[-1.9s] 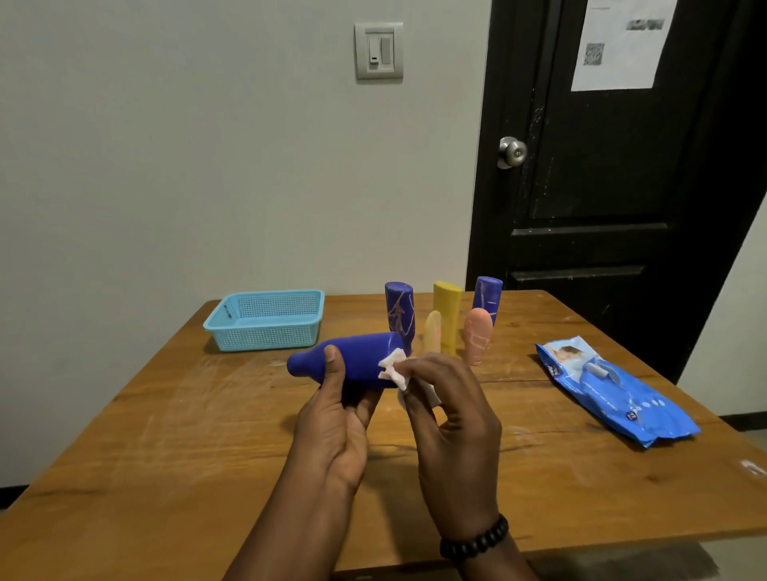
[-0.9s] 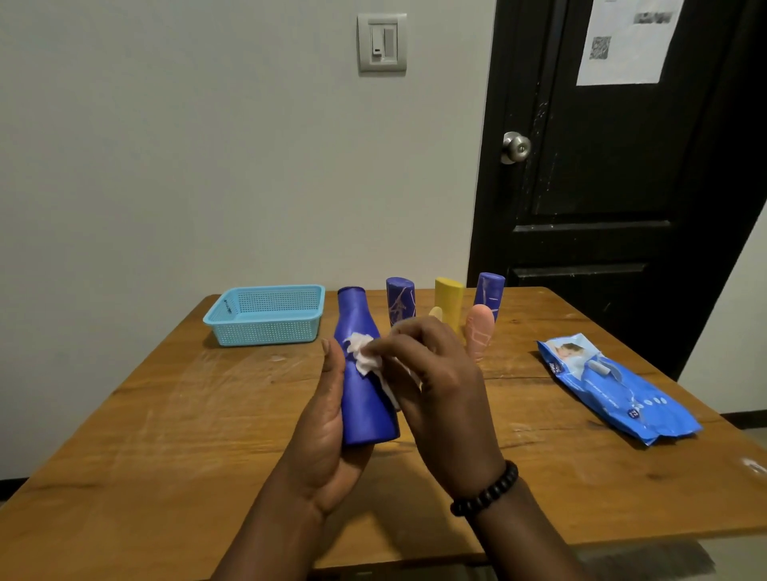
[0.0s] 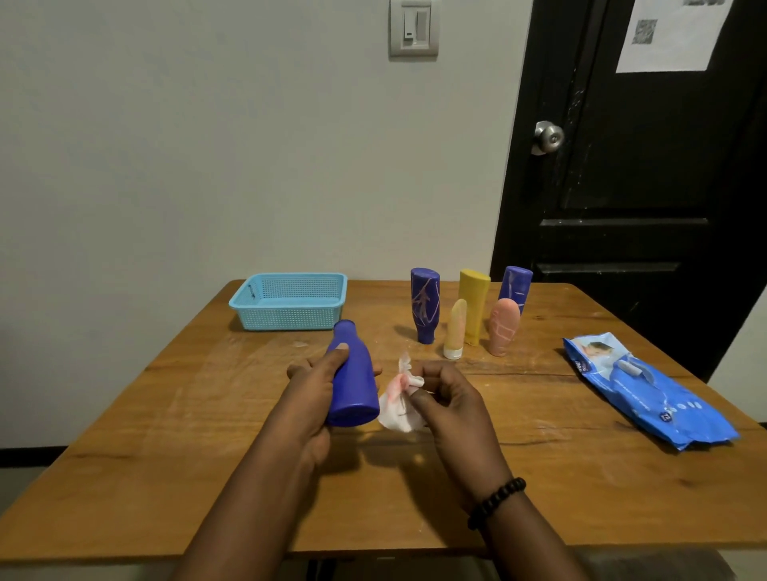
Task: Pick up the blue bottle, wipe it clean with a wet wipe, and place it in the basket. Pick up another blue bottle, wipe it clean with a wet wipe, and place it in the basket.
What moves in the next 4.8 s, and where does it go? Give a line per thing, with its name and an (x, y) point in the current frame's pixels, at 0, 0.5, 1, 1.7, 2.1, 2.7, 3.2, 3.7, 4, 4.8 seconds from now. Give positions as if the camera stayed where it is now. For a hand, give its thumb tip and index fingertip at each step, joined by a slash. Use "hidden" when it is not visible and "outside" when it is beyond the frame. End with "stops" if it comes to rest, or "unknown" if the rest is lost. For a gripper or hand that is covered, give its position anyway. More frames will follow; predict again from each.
blue bottle: (351, 377) (386, 355) (309, 273) (326, 263) (325, 270) (328, 266) (318, 269) stops
white wet wipe: (401, 399) (398, 384) (372, 349) (368, 339) (370, 336) (370, 335) (370, 336) (371, 335) (370, 335) (459, 313)
left hand: (349, 346)/(341, 349) (369, 390)/(381, 342) (324, 279)/(299, 266) (332, 267)/(318, 256) (331, 277)/(315, 266) (331, 275)/(317, 262) (325, 280)/(312, 265) (326, 276)/(307, 265) (318, 266)/(295, 262) (436, 326)/(411, 276)
right hand: (406, 386)/(402, 375) (404, 370)/(402, 346) (377, 344)/(372, 328) (372, 332)/(367, 322) (373, 330)/(370, 318) (372, 329)/(370, 318) (371, 328)/(369, 319) (372, 326)/(369, 318) (372, 326)/(369, 318) (464, 308)/(466, 292)

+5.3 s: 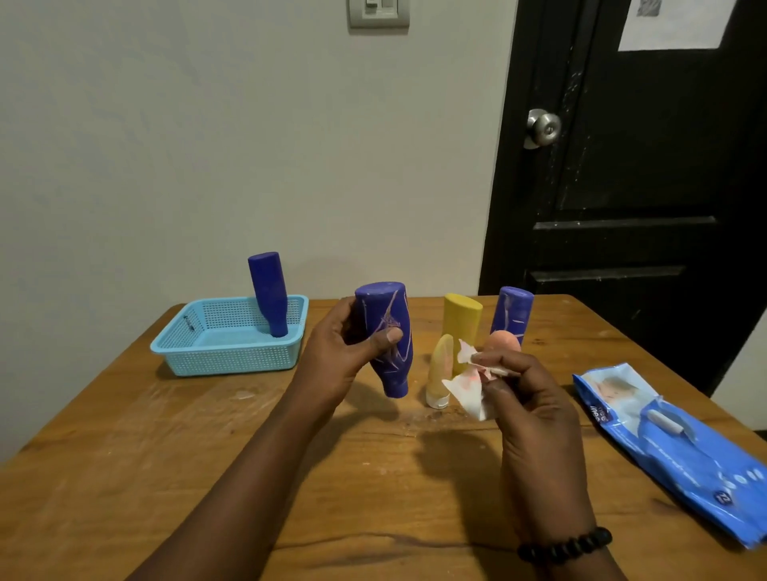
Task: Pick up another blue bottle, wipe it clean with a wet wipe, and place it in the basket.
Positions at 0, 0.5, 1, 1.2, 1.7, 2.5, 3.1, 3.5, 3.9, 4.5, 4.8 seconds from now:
blue bottle: (386, 335) (348, 382) (338, 419) (342, 432) (316, 453) (260, 395) (272, 408) (312, 443) (317, 474) (295, 429) (336, 468)
white wet wipe: (471, 383) (433, 382) (463, 387) (484, 385) (342, 340) (313, 472) (290, 516) (292, 346) (312, 354) (315, 464) (325, 362)
left hand: (397, 335)/(381, 303) (359, 364)/(346, 333) (344, 394)/(347, 350) (341, 406)/(356, 361) (306, 425)/(310, 346) (230, 359)/(246, 318) (253, 376)/(239, 340) (284, 400)/(286, 367) (310, 420)/(298, 378) (273, 381)/(267, 351) (326, 413)/(326, 381)
right hand: (485, 383)/(479, 358) (432, 390)/(436, 362) (449, 414)/(473, 366) (486, 399)/(482, 328) (374, 355)/(364, 310) (360, 486)/(335, 439) (315, 558)/(300, 503) (322, 370)/(320, 313) (352, 382)/(348, 336) (336, 487)/(340, 440) (343, 373)/(344, 330)

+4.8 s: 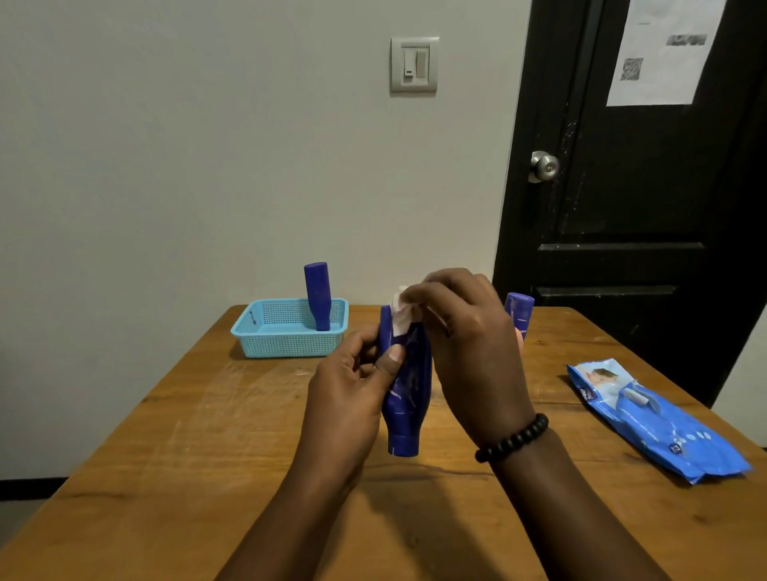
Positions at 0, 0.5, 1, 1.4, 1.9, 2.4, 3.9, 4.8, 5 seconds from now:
blue bottle: (405, 377) (386, 363) (385, 362) (393, 349) (390, 356) (375, 344) (398, 353) (403, 381) (401, 382)
white wet wipe: (404, 310) (388, 399) (386, 367) (427, 371) (425, 314) (385, 372) (402, 349) (391, 311) (398, 306)
left hand: (398, 346)/(401, 325) (373, 336)/(367, 318) (373, 336)/(366, 320) (381, 341)/(379, 319) (384, 348)/(397, 324) (372, 347)/(388, 317) (392, 351)/(391, 323) (389, 350)/(412, 336) (382, 356)/(408, 338)
right hand: (419, 310)/(411, 297) (399, 412)/(394, 393) (395, 382)/(391, 367) (425, 375)/(418, 364) (436, 320)/(434, 304) (409, 386)/(398, 360) (417, 368)/(409, 352) (410, 316)/(400, 296) (414, 312)/(407, 290)

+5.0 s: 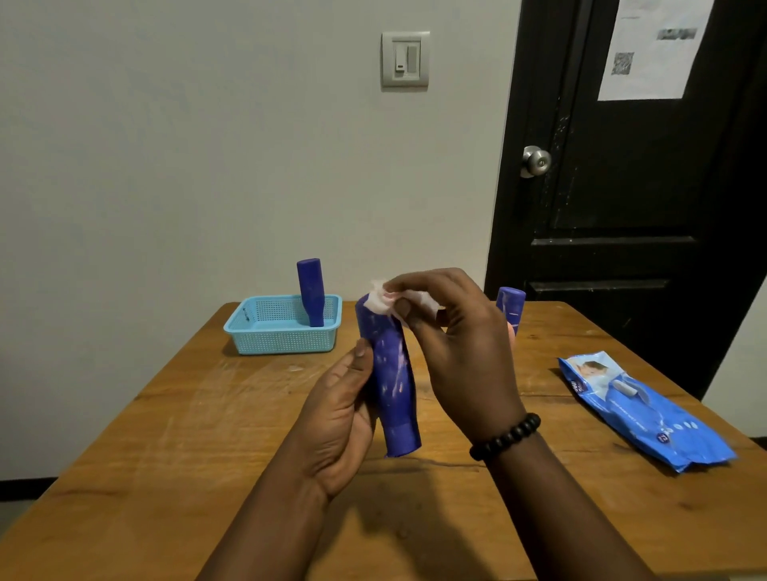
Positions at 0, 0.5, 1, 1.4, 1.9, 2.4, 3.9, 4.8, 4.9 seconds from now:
blue bottle: (389, 375) (363, 356) (370, 355) (369, 354) (365, 347) (390, 373) (400, 390) (395, 375) (371, 361)
white wet wipe: (386, 300) (379, 374) (370, 340) (399, 326) (378, 344) (396, 307) (401, 320) (396, 322) (390, 352)
left hand: (371, 349)/(397, 331) (343, 339)/(377, 326) (371, 347)/(382, 326) (347, 336)/(362, 319) (348, 322)/(354, 310) (376, 346)/(386, 330) (395, 360)/(391, 349) (379, 345)/(381, 340) (356, 333)/(363, 333)
right hand: (402, 306)/(395, 283) (401, 384)/(388, 367) (396, 354)/(381, 334) (424, 341)/(409, 313) (398, 355)/(390, 341) (418, 311)/(411, 295) (412, 327)/(407, 318) (405, 330)/(405, 324) (398, 367)/(393, 353)

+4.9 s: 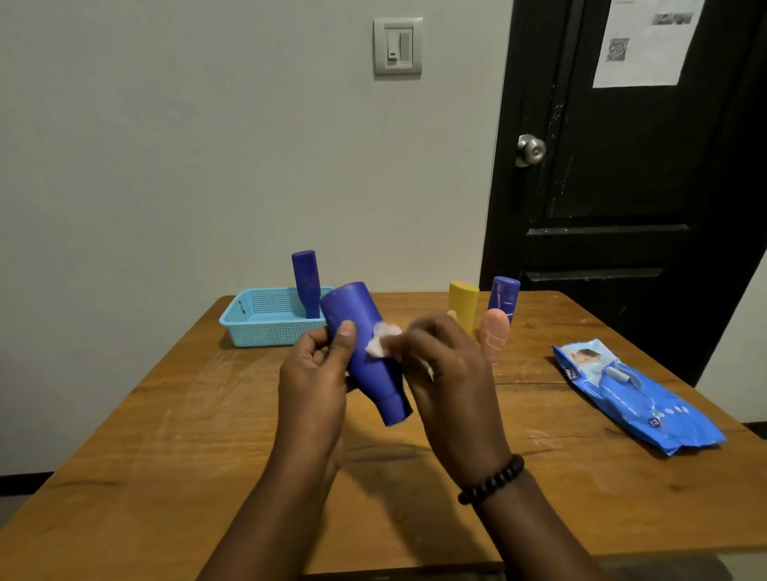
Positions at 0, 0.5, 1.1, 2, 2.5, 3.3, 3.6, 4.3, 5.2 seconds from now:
blue bottle: (364, 350) (349, 337) (356, 348) (389, 362) (395, 370) (408, 381) (390, 365) (394, 371) (379, 370)
white wet wipe: (382, 340) (382, 362) (398, 353) (379, 292) (391, 324) (401, 324) (397, 347) (417, 356) (399, 362)
left hand: (348, 323)/(356, 323) (329, 315)/(334, 313) (343, 323)/(339, 315) (384, 349)/(381, 306) (385, 348)/(405, 337) (404, 364)/(402, 338) (386, 352)/(385, 325) (376, 349)/(402, 334) (371, 344)/(368, 325)
right hand: (390, 354)/(386, 341) (395, 376)/(385, 355) (404, 366)/(397, 345) (399, 308)/(391, 289) (406, 339)/(402, 316) (410, 342)/(407, 321) (398, 367)/(391, 345) (417, 356)/(412, 339) (419, 375)/(405, 357)

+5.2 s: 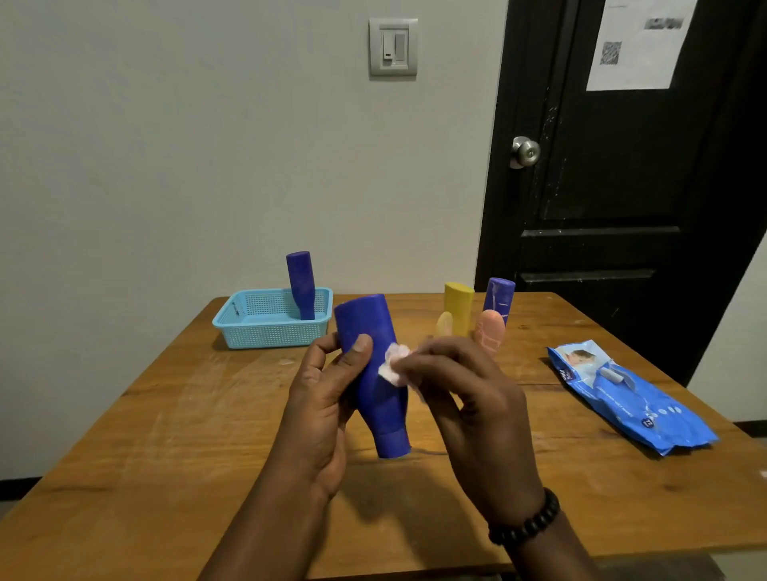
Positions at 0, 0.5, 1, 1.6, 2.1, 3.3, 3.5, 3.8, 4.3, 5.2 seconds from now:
blue bottle: (374, 371) (385, 361) (382, 370) (361, 350) (373, 364) (381, 364) (371, 350) (390, 369) (402, 351) (391, 365)
white wet wipe: (394, 364) (385, 330) (387, 331) (441, 341) (383, 348) (449, 356) (458, 385) (453, 369) (362, 376) (398, 331)
left hand: (367, 345)/(363, 326) (370, 343)/(365, 319) (367, 351)/(360, 329) (373, 374)/(353, 335) (385, 374)/(367, 356) (376, 365)/(350, 339) (356, 357)/(302, 310) (388, 394)/(359, 356) (386, 372)/(378, 372) (415, 413)/(389, 366)
right hand: (415, 377)/(401, 359) (392, 353)/(386, 331) (402, 348)/(392, 325) (439, 341)/(436, 315) (384, 379)/(380, 350) (452, 351)/(456, 321) (460, 375)/(456, 363) (455, 363)/(455, 346) (371, 394)/(363, 367) (408, 349)/(412, 322)

